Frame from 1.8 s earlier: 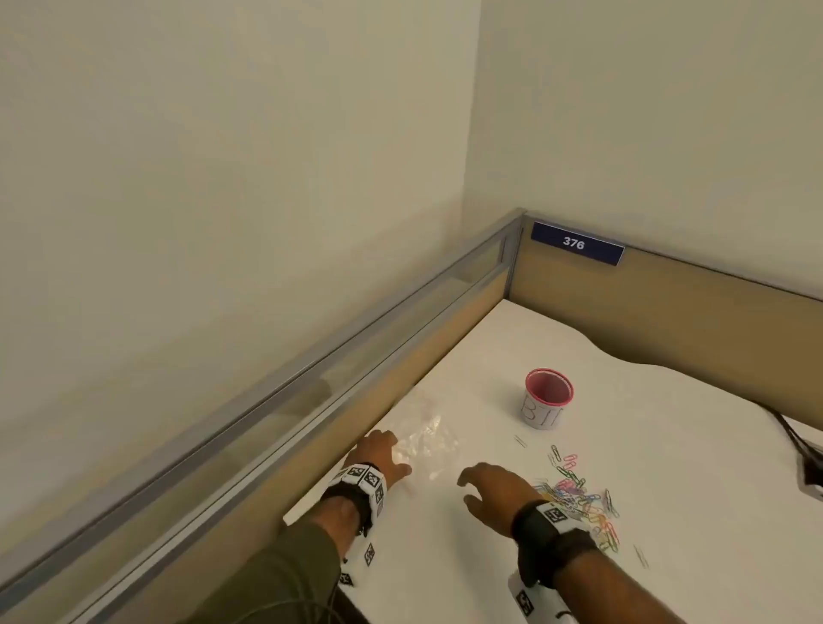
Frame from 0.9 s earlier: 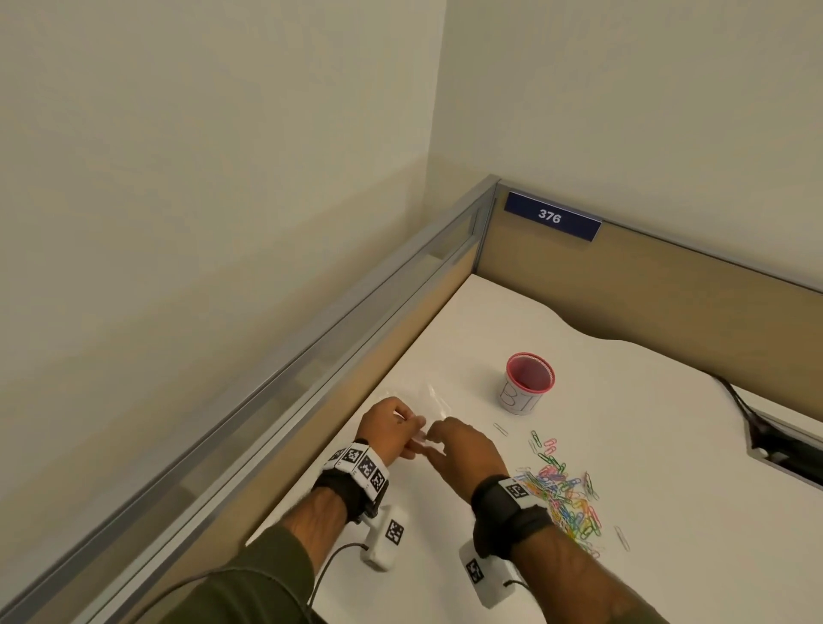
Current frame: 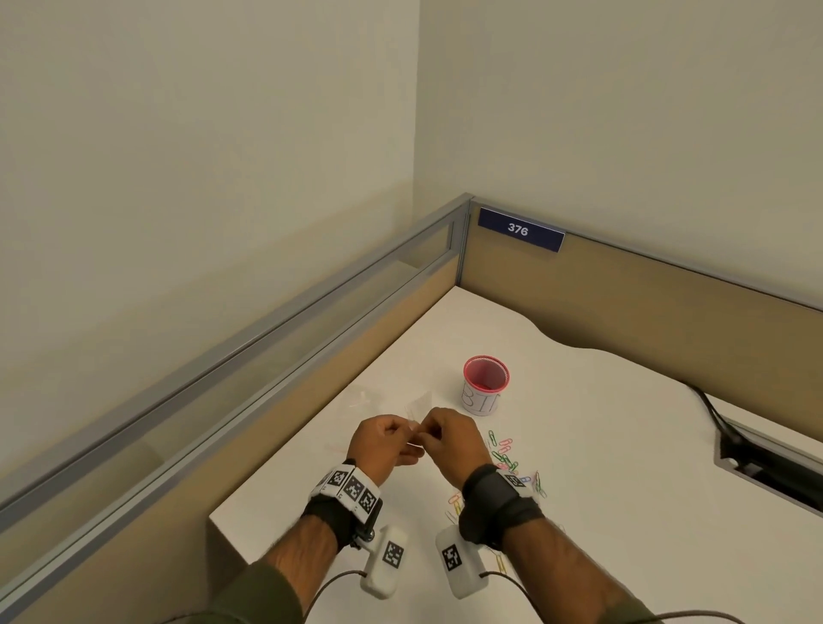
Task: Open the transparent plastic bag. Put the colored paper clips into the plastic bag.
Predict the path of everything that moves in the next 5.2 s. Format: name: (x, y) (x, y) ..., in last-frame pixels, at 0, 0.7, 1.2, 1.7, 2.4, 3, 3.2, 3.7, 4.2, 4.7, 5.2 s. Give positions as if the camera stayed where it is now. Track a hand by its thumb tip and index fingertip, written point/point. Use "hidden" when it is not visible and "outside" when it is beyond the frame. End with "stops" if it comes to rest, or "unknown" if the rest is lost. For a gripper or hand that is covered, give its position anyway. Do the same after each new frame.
transparent plastic bag: (419, 414) (423, 421) (424, 413) (431, 419) (428, 418) (420, 415) (416, 418) (412, 428) (398, 427) (407, 432) (416, 430)
pile of colored paper clips: (507, 476) (507, 476) (507, 476) (507, 476) (507, 476) (507, 476) (507, 476) (507, 476) (507, 476) (487, 491) (481, 496)
left hand: (413, 423)/(416, 432) (420, 422)/(421, 430) (426, 417)/(425, 423) (425, 436)/(416, 438) (431, 444)/(421, 411) (438, 443)/(427, 405) (432, 442)/(425, 409) (434, 447)/(426, 414) (417, 448)/(401, 420) (423, 455)/(409, 422) (434, 454)/(418, 418)
right hand: (419, 429)/(420, 435) (427, 428)/(427, 430) (427, 428)/(435, 436) (437, 429)/(437, 422) (436, 410)/(439, 410) (418, 417)/(420, 429) (411, 428)/(411, 426) (418, 424)/(405, 421) (562, 510)/(566, 501) (483, 503)/(479, 470) (501, 482)/(493, 479)

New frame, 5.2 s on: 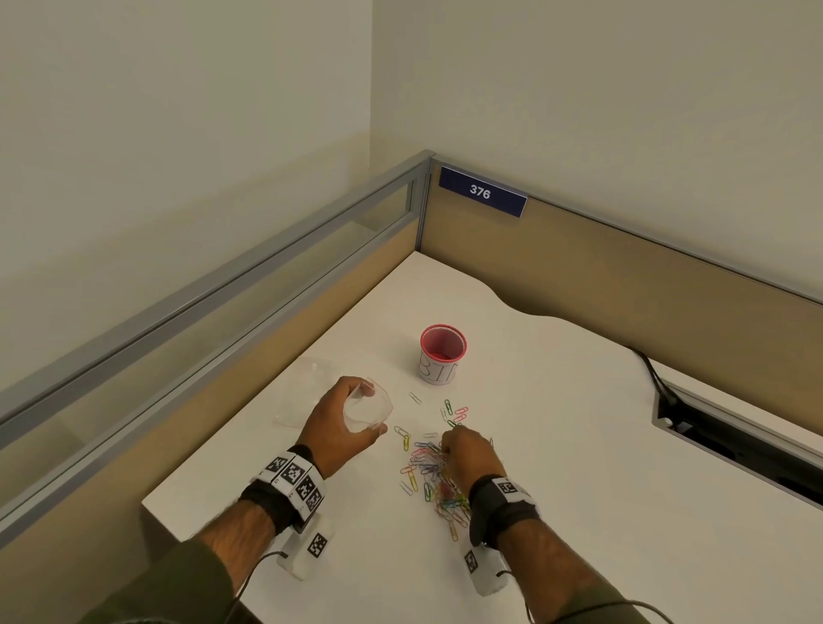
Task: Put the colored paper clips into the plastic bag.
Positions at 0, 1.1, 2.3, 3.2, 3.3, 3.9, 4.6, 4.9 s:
transparent plastic bag: (366, 405) (382, 403) (378, 407) (388, 402) (382, 404) (377, 405) (394, 404) (395, 407)
small bunch of paper clips: hidden hidden hidden hidden hidden hidden (433, 385) (399, 408)
left hand: (385, 429)/(369, 393) (396, 422)/(381, 391) (395, 428)/(379, 394) (404, 423)/(388, 390) (398, 425)/(381, 393) (394, 427)/(378, 395) (410, 425)/(394, 389) (418, 423)/(403, 388)
right hand: (454, 453)/(447, 449) (466, 401)/(457, 394) (472, 441)/(462, 444) (455, 410)/(455, 402) (454, 476)/(470, 447) (469, 454)/(462, 457) (439, 387)/(436, 379) (406, 382)/(400, 384)

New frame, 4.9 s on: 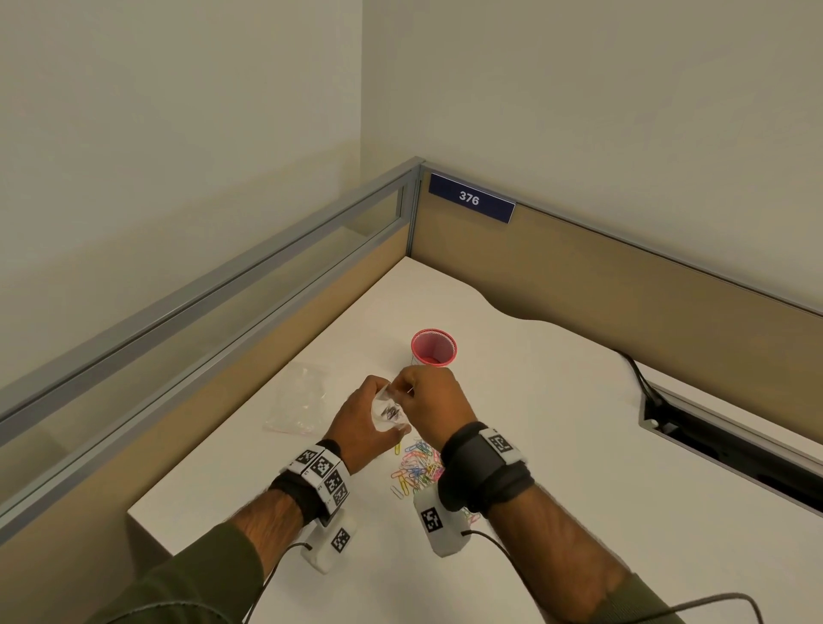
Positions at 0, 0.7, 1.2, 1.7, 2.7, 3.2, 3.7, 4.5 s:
transparent plastic bag: (387, 410) (351, 405) (360, 403) (365, 413) (369, 413) (382, 413) (366, 412) (360, 415)
pile of colored paper clips: (418, 468) (418, 468) (440, 470) (434, 473) (425, 477) stops
small bunch of paper clips: hidden hidden hidden hidden (445, 429) (386, 406) hidden hidden
left hand: (409, 426)/(394, 391) (366, 426)/(350, 395) (377, 424)/(359, 391) (382, 435)/(365, 401) (385, 435)/(369, 400) (405, 429)/(389, 393) (382, 434)/(365, 399) (377, 436)/(359, 402)
right hand: (398, 384)/(391, 387) (461, 445)/(447, 408) (463, 521)/(478, 475) (447, 468)/(458, 446) (446, 421)/(447, 422) (387, 388)/(384, 388) (457, 457)/(465, 438) (452, 453)/(447, 454)

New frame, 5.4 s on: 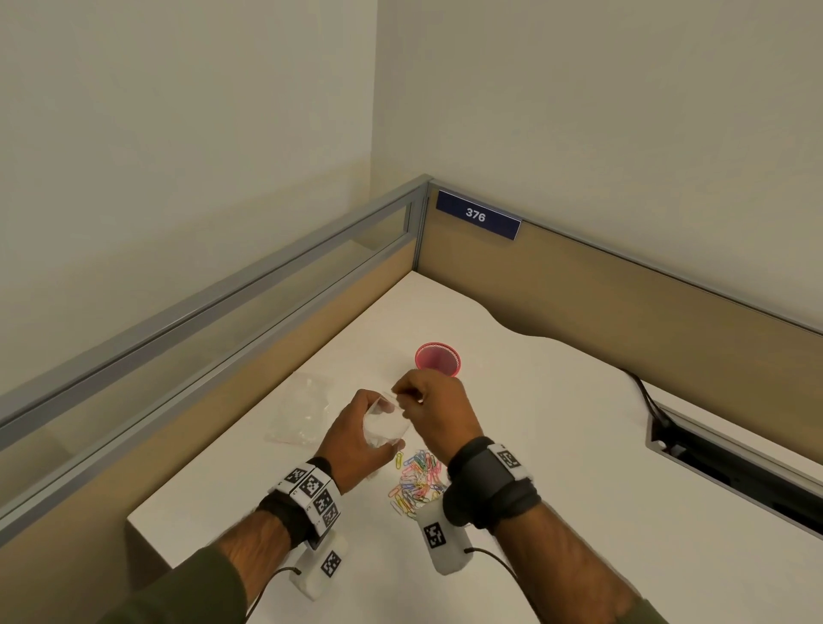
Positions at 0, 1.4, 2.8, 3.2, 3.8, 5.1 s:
transparent plastic bag: (383, 426) (367, 414) (383, 407) (370, 406) (369, 407) (376, 407)
left hand: (402, 442)/(386, 405) (382, 432)/(368, 400) (396, 424)/(383, 392) (383, 424)/(370, 394) (382, 425)/(368, 394) (388, 424)/(376, 393)
right hand: (405, 393)/(395, 391) (416, 483)/(417, 467) (410, 373)/(402, 370) (491, 486)/(486, 479) (431, 530)/(450, 502) (443, 422)/(442, 413)

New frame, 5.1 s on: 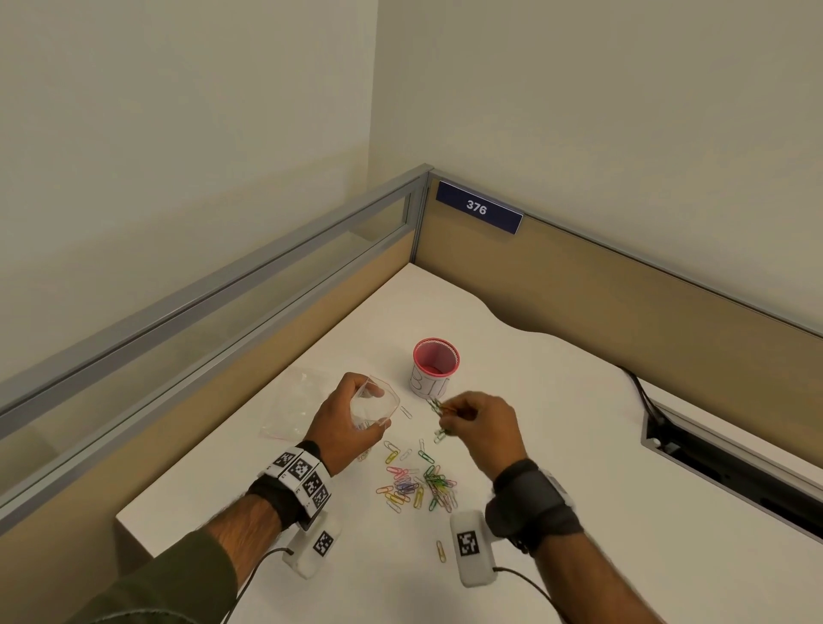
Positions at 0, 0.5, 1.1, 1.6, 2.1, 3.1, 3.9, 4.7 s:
transparent plastic bag: (374, 405) (377, 406) (375, 402) (339, 393) (340, 393) (347, 418) (363, 404) (363, 405)
pile of colored paper clips: (417, 485) (417, 485) (417, 485) (417, 485) (396, 481) (408, 485) stops
small bunch of paper clips: (436, 408) (382, 387) hidden hidden hidden hidden hidden hidden
small bunch of green paper clips: hidden hidden hidden hidden hidden (430, 484) (440, 418) (351, 425)
left hand: (387, 423)/(374, 391) (397, 420)/(386, 386) (387, 417)/(376, 386) (352, 410)/(339, 380) (352, 409)/(338, 379) (362, 434)/(348, 401) (378, 421)/(364, 390) (374, 422)/(363, 390)
right hand: (443, 421)/(442, 413) (386, 394)/(382, 386) (430, 401)/(419, 394) (422, 450)/(411, 424) (430, 486)/(409, 461) (426, 507)/(429, 473) (437, 422)/(437, 415) (462, 482)/(466, 467)

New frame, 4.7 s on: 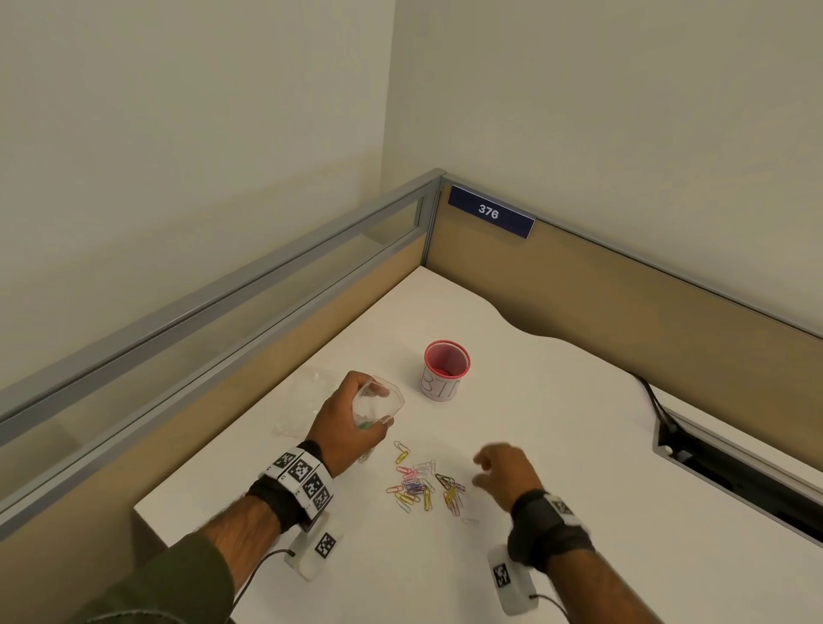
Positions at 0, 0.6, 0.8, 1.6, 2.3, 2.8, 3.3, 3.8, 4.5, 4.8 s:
small bunch of paper clips: hidden hidden hidden (432, 476) (395, 387) hidden hidden hidden hidden hidden
left hand: (388, 421)/(377, 389) (378, 411)/(366, 381) (378, 411)/(367, 381) (385, 413)/(373, 381) (405, 415)/(393, 382) (390, 419)/(379, 388) (377, 415)/(365, 383) (380, 418)/(371, 387) stops
right hand: (473, 484)/(477, 469) (456, 477)/(453, 470) (451, 476)/(453, 468) (444, 468)/(439, 468) (404, 391)/(393, 384) (455, 447)/(445, 436) (416, 463)/(401, 437) (405, 507)/(400, 496) (430, 495)/(424, 487) (451, 473)/(448, 475)

